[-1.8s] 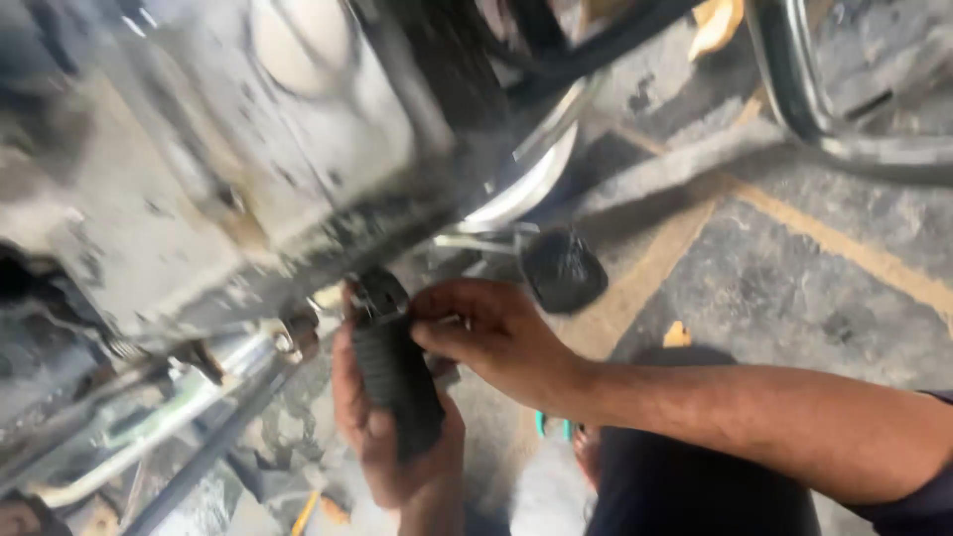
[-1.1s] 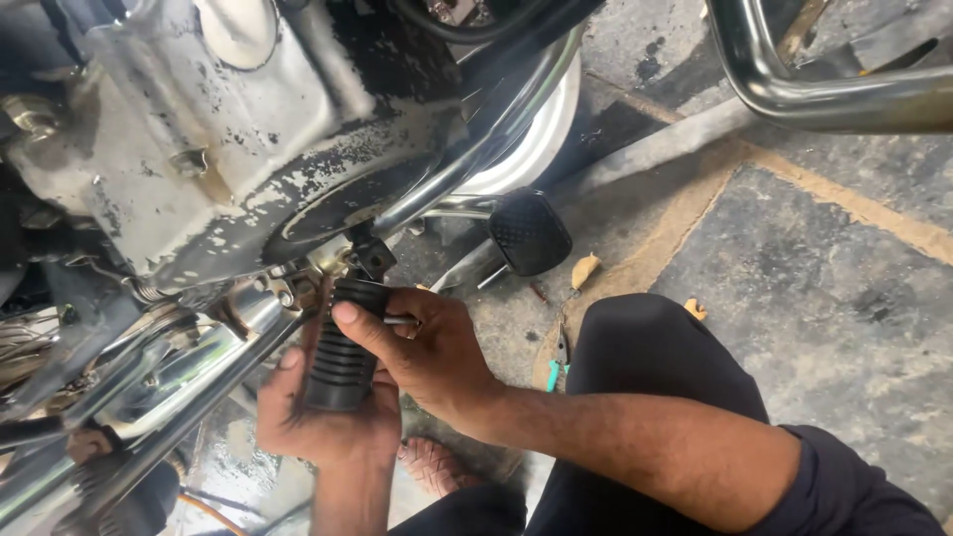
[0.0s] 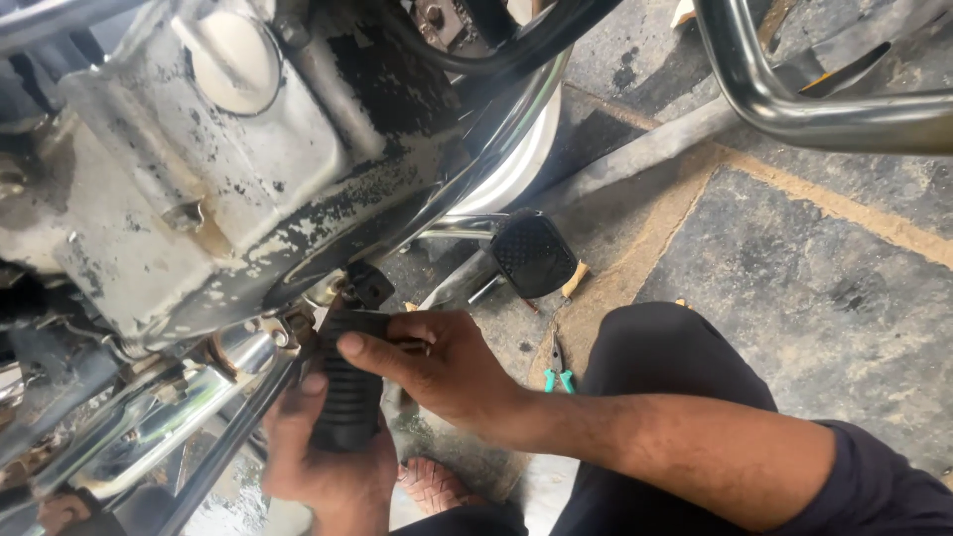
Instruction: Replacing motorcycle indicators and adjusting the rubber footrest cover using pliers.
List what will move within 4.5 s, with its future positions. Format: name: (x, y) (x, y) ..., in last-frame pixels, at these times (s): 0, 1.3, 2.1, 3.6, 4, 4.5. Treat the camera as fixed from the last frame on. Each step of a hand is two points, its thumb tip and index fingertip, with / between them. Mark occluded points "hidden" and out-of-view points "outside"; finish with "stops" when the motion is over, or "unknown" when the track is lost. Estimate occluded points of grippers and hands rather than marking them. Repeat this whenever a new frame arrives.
black ribbed rubber footrest: (350, 381) (389, 362) (406, 348) (411, 337) stops
small metal pivot pin: (415, 345) hidden hidden (442, 320) hidden hidden
left hand: (303, 393)/(313, 377) (360, 411)/(342, 332) (394, 423)/(344, 314) (409, 382)/(375, 318) (418, 373)/(409, 324) (421, 369)/(399, 312)
right hand: (367, 342)/(367, 364) (383, 403)/(367, 322) (385, 354)/(371, 331) (400, 357)/(388, 336) (373, 360)/(379, 339) (381, 363)/(385, 337)

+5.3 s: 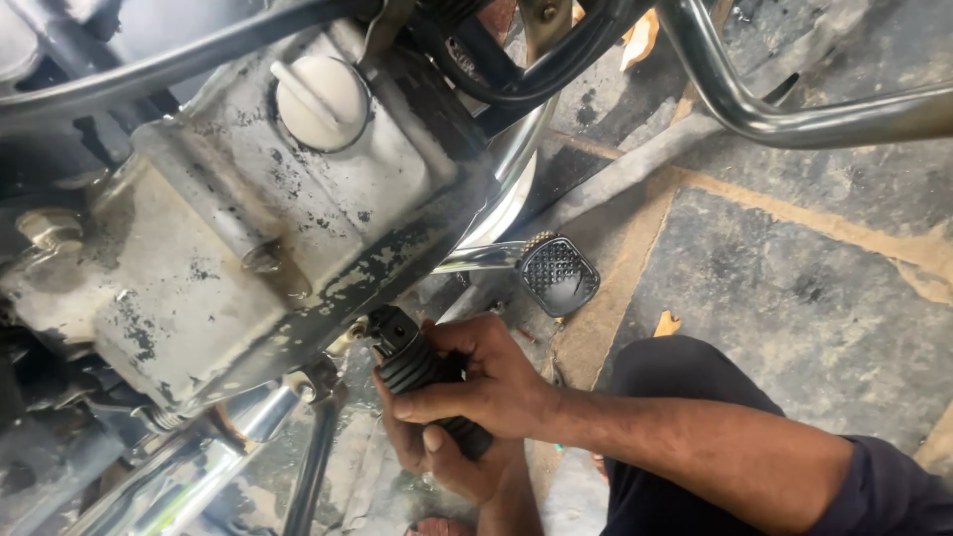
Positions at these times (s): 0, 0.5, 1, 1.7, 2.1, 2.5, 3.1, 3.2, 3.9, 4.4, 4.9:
black ribbed rubber footrest: (423, 380) (431, 386) (427, 387) (428, 387) (425, 387) (429, 383) (429, 377) (435, 356) (549, 362) (531, 360) (519, 373)
small metal pivot pin: hidden (501, 393) (421, 330) (396, 338) (391, 328) (417, 335) (452, 345) hidden hidden hidden hidden
left hand: (419, 425)/(395, 374) (420, 441)/(384, 382) (429, 434)/(383, 366) (432, 434)/(389, 365) (427, 434)/(385, 368) (431, 433)/(388, 366) (439, 421)/(390, 362) (453, 412)/(398, 364) (513, 359)/(520, 313) (530, 387)/(508, 334) (471, 361)/(466, 341)
right hand: (407, 413)/(405, 389) (452, 400)/(464, 373) (461, 345)/(424, 324) (398, 322)/(397, 307) (401, 326)/(404, 303) (400, 321)/(401, 301) (449, 366)/(446, 348) (445, 385)/(451, 352) (552, 406)/(540, 340) (556, 390)/(544, 339) (533, 402)/(539, 364)

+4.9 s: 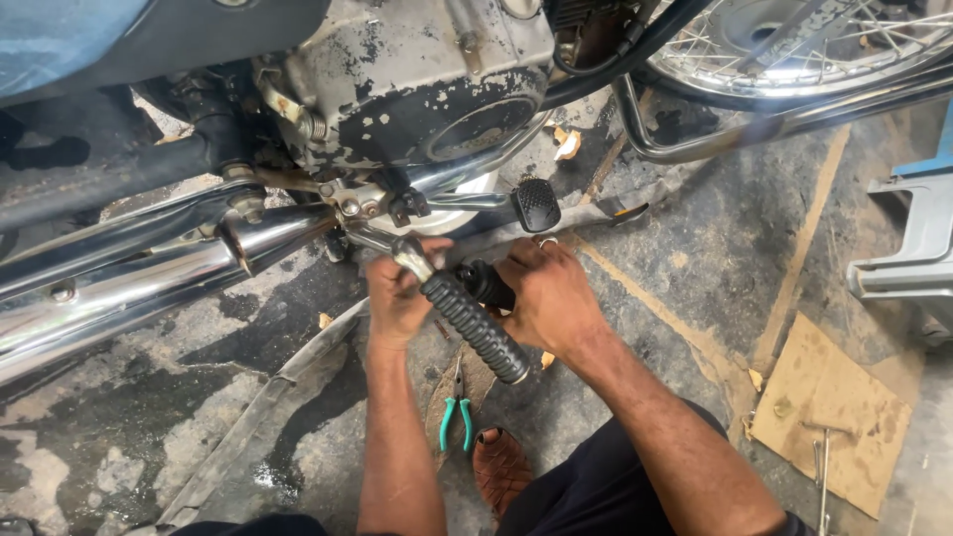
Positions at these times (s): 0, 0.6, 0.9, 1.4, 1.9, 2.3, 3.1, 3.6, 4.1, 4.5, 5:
black ribbed rubber footrest: (487, 284) (439, 255) (423, 245) (424, 248) (418, 267) (421, 273) (432, 269) (432, 269) (434, 267) (434, 264) (435, 255)
small metal pivot pin: hidden hidden hidden hidden hidden hidden (434, 190) (439, 186) (431, 184) (428, 195) (425, 207)
left hand: (443, 277)/(448, 256) (393, 282)/(383, 280) (428, 305)/(405, 259) (406, 302)/(392, 234) (400, 309)/(383, 249) (404, 315)/(382, 250) (402, 293)/(430, 240) (424, 292)/(441, 267) (428, 289)/(442, 267) (440, 275)/(438, 260) (449, 287)/(422, 254)
right hand: (490, 312)/(506, 277) (436, 287)/(446, 258) (417, 280)/(431, 243) (416, 260)/(419, 241) (440, 263)/(434, 236) (466, 205)/(452, 186) (436, 200)/(450, 190) (442, 198)/(456, 189) (434, 200)/(447, 188) (426, 194)/(433, 193) (443, 203)/(439, 202)

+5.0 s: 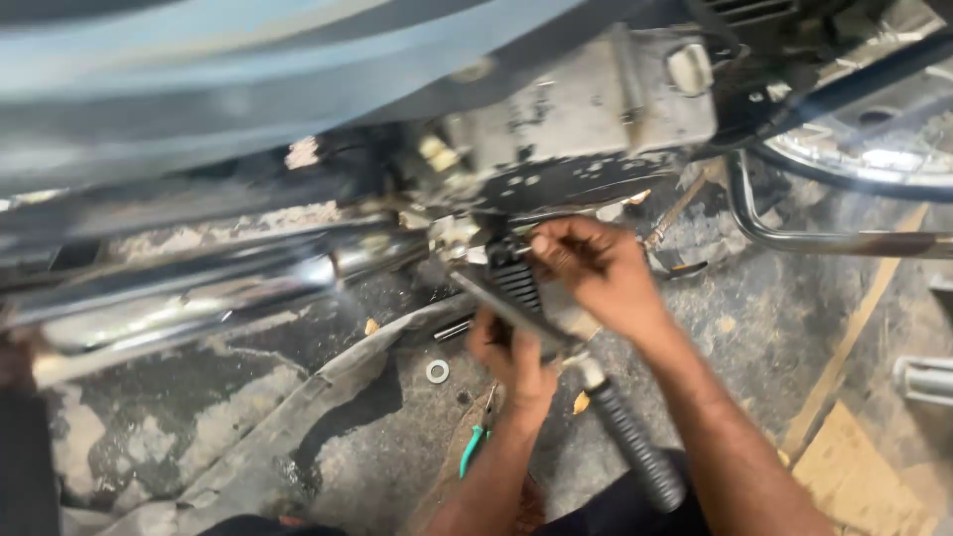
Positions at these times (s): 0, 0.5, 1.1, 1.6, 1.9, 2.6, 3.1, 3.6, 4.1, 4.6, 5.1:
black ribbed rubber footrest: (514, 292) (511, 308) (508, 311) (510, 312) (505, 306) (522, 297) (482, 304) (482, 310) (477, 292) (521, 295) (460, 270)
left hand: (525, 329)/(498, 286) (543, 317)/(488, 261) (547, 335)/(463, 266) (546, 331)/(451, 269) (540, 328)/(476, 260) (551, 325)/(527, 282) (523, 323)/(525, 326) (516, 329)/(498, 317) (514, 313)/(476, 301) (522, 360)/(558, 305) (402, 304)/(410, 293)
right hand: (543, 247)/(537, 244) (533, 244)/(555, 268) (539, 254)/(555, 277) (538, 250)/(560, 276) (526, 257)/(559, 276) (532, 246)/(549, 256) (543, 242)/(548, 252) (507, 222)/(516, 266) (534, 249)/(460, 268) (551, 264)/(468, 272) (519, 258)/(455, 269)

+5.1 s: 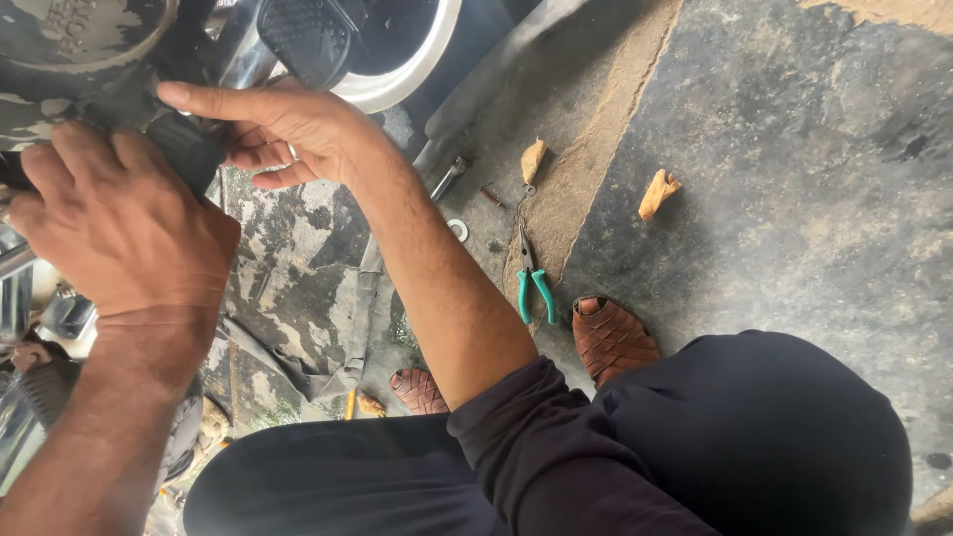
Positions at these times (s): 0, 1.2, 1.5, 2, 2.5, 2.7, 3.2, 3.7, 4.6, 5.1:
black ribbed rubber footrest: (182, 146) (195, 160) (205, 153) (239, 169) (271, 132) (276, 119) (239, 150) (225, 163) (286, 116) (274, 160)
left hand: (147, 212)/(134, 200) (236, 195)/(186, 168) (263, 187)/(195, 149) (230, 162)/(252, 141) (319, 132)/(299, 120) (311, 134)/(300, 114) (255, 183)/(248, 125) (232, 180)/(225, 156) (259, 163)/(305, 115) (264, 194)/(260, 131)
right hand: (161, 100)/(211, 140) (178, 115)/(214, 154) (177, 107)/(218, 143) (190, 100)/(241, 118) (227, 81)/(237, 77) (236, 69)/(244, 74) (243, 58)/(255, 65) (242, 185)/(212, 140) (297, 122)/(288, 84) (260, 152)/(263, 100)

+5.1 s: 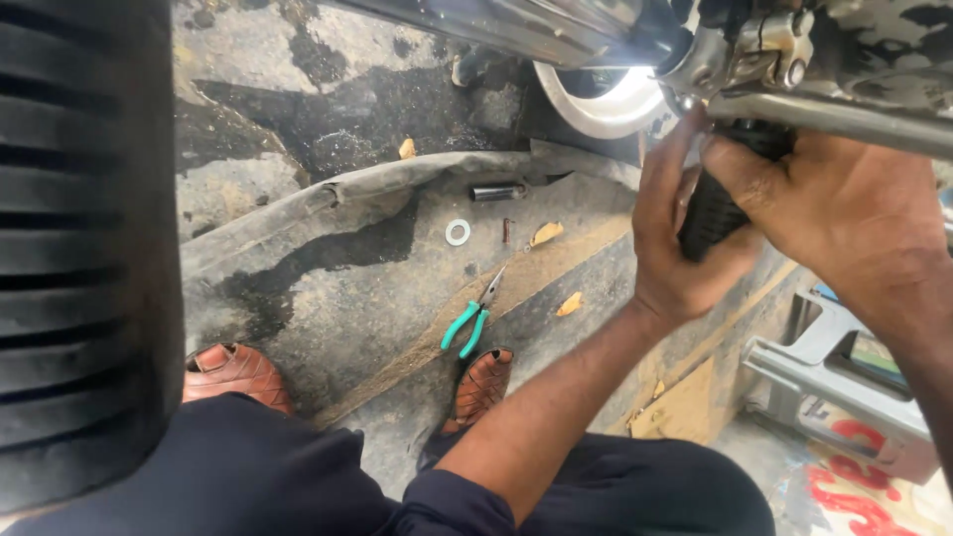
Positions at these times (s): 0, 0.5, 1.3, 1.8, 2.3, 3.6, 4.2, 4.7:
black ribbed rubber footrest: (727, 191) (751, 184) (712, 168) (741, 161) (749, 142) (707, 170) (705, 153) (705, 162)
left hand: (755, 235)/(691, 119) (702, 201)/(709, 127) (656, 176)/(653, 145) (688, 158)/(681, 130) (749, 128)/(743, 148) (710, 160)/(719, 123) (765, 174)/(725, 131) (753, 191)/(725, 149)
right hand: (711, 158)/(739, 132) (702, 182)/(729, 114) (721, 159)/(778, 163) (760, 143)/(782, 149) (734, 118)/(739, 133) (784, 98)/(748, 98) (768, 102)/(734, 106) (773, 100)/(735, 103)

